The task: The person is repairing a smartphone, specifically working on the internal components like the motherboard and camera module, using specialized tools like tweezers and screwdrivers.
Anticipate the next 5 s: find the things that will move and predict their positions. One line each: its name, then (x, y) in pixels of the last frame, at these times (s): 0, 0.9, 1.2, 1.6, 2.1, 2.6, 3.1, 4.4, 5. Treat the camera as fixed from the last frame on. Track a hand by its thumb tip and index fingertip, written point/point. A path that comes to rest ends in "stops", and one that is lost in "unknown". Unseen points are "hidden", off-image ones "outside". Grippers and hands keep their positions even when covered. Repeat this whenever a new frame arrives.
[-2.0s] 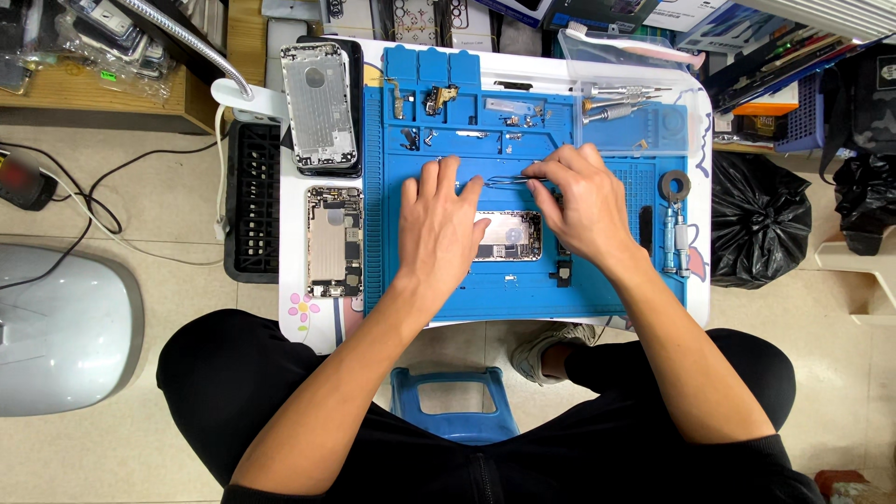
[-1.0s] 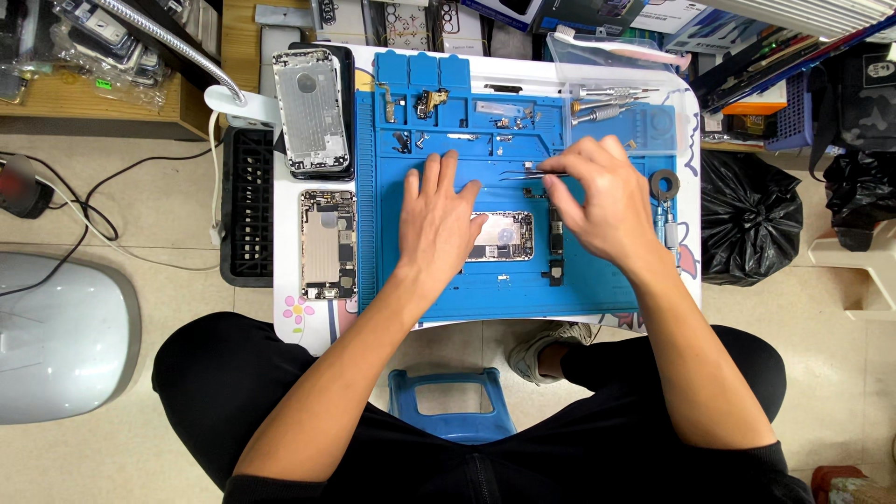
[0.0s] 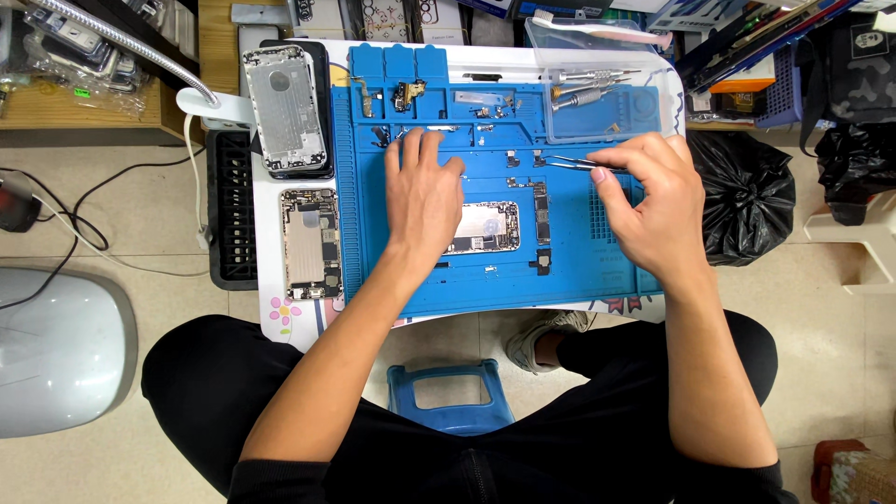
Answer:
curved metal tweezers: (585, 165) (577, 170) (593, 159) (619, 182) (603, 208) (598, 207) (596, 206) (600, 217) (600, 217)
left hand: (453, 185)/(455, 177) (452, 185)/(457, 177) (452, 185)/(458, 173) (453, 179)/(456, 178) (455, 177)/(457, 179) (454, 177)/(458, 178) (453, 178)/(457, 177) (493, 253)/(496, 234) (489, 251)/(499, 230)
right hand: (599, 167)/(589, 160) (588, 170)/(580, 164) (601, 161)/(596, 156) (624, 188)/(623, 182) (612, 215)/(614, 218) (608, 216)/(612, 221) (608, 216)/(612, 222) (668, 209)/(667, 207) (648, 214)/(645, 219)

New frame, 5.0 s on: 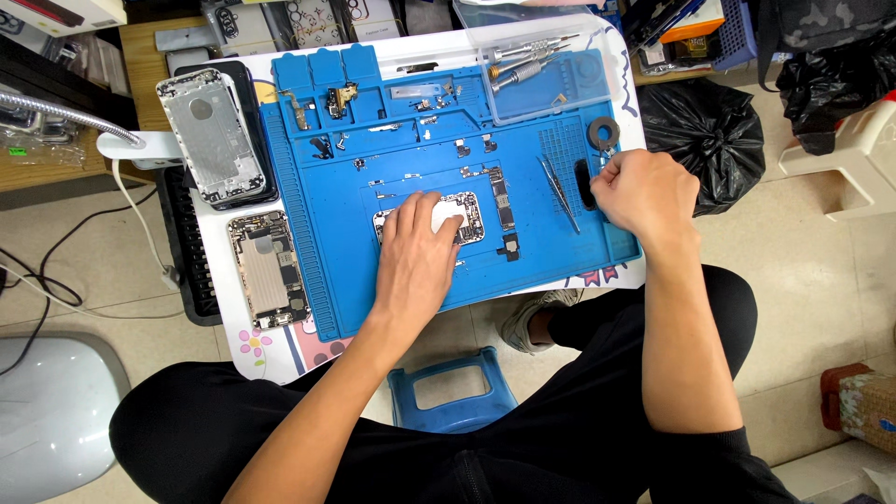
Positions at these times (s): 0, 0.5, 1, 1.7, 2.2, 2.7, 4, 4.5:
silver precision screwdriver: hidden hidden hidden (622, 185) (630, 180) (596, 144) (498, 186) (491, 182)
right hand: (607, 182)/(605, 188) (598, 176)/(604, 181) (620, 194)/(620, 197) (631, 200)/(631, 201) (635, 199)/(639, 201) (606, 148)/(607, 138) (478, 187)/(493, 176) (470, 182)/(488, 170)

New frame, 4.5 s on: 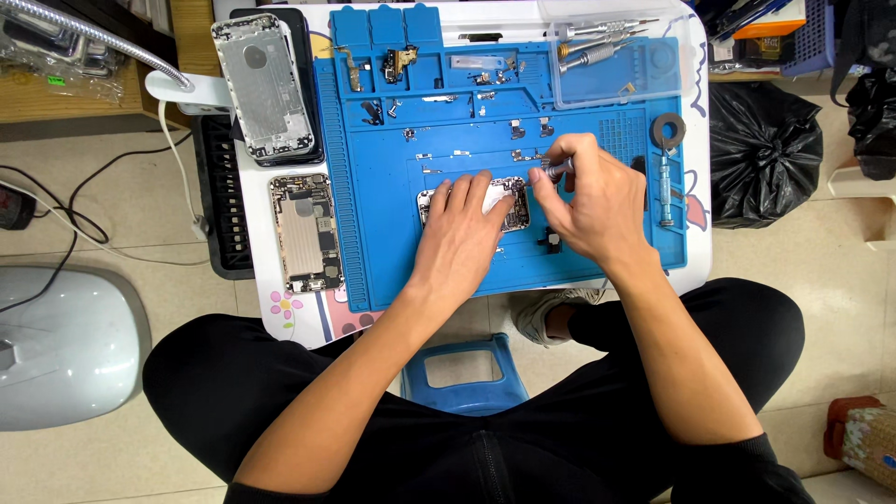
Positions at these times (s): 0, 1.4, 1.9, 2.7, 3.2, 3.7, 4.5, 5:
silver precision screwdriver: (556, 171) (537, 192) (524, 198) (519, 197) (530, 195) stops
right hand: (533, 168)/(554, 157) (528, 182)/(535, 179) (530, 185)/(534, 184) (524, 185)/(533, 171) (532, 194)/(532, 174) (532, 188)/(539, 175) (529, 187)/(540, 173) (532, 183)/(546, 169)

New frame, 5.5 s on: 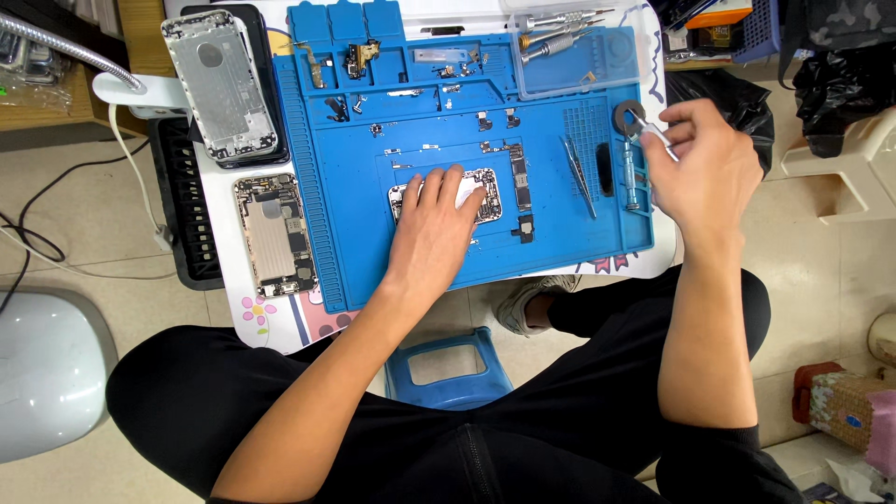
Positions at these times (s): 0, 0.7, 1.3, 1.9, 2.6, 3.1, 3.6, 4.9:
curved metal tweezers: (580, 175) (580, 175) (576, 162) (550, 177) (541, 173) (526, 176) stops
silver precision screwdriver: (655, 136) (645, 172) (646, 157) stops
right hand: (649, 138)/(667, 121) (652, 158)/(652, 150) (576, 170)/(584, 156) (564, 156)/(538, 143) (514, 173)/(515, 170) (504, 172)/(509, 176) stops

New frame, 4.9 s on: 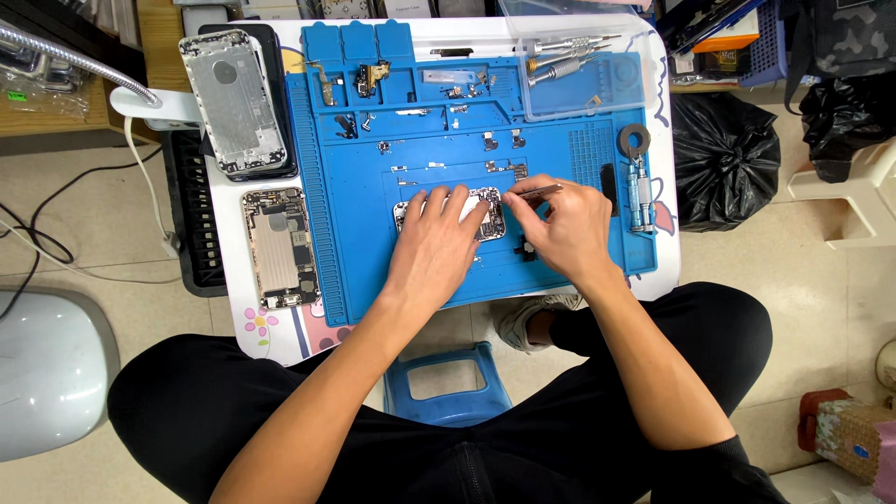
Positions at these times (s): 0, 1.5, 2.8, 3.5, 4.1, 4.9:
curved metal tweezers: (529, 193) (551, 187) (589, 174) (572, 228) (568, 232) (561, 227)
left hand: (473, 246)/(482, 209) (475, 214)/(473, 195) (477, 187)/(486, 185) (498, 197)/(507, 192) stops
right hand: (511, 192)/(513, 197) (520, 187)/(516, 186) (553, 171)/(562, 155) (532, 208)/(531, 213) (531, 209)/(528, 217) (523, 209)/(520, 214)

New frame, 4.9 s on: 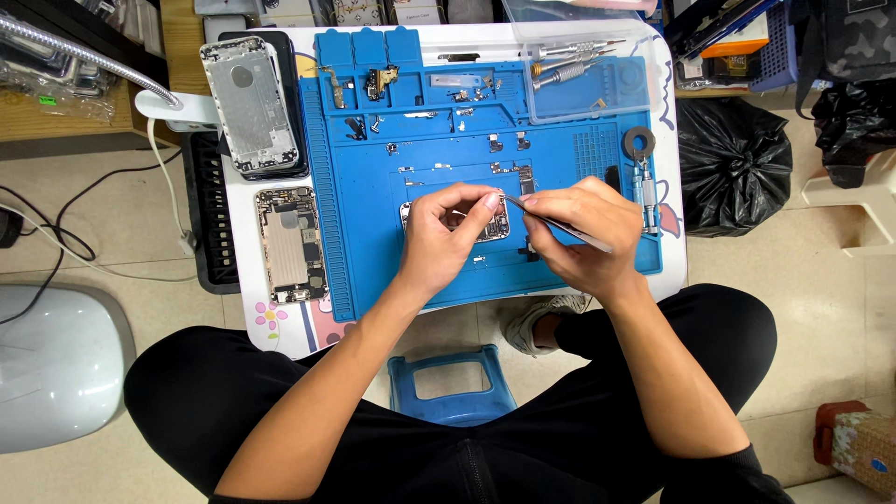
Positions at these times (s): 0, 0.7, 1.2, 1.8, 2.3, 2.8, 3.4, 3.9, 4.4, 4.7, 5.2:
curved metal tweezers: (560, 224) (564, 192) (482, 147) stops
left hand: (499, 199)/(504, 194) (501, 214)/(503, 206) (523, 267)/(522, 266) (532, 270)/(534, 254) (529, 271)/(534, 254) (528, 273)/(534, 254) (527, 273)/(533, 253) (519, 250)/(522, 242) (406, 181)/(430, 165) (410, 177)/(435, 162) (411, 172)/(436, 159)
right hand: (523, 206)/(520, 211) (530, 182)/(531, 182) (464, 151)/(461, 143) (462, 154)/(455, 149) (464, 155)/(459, 150) stops

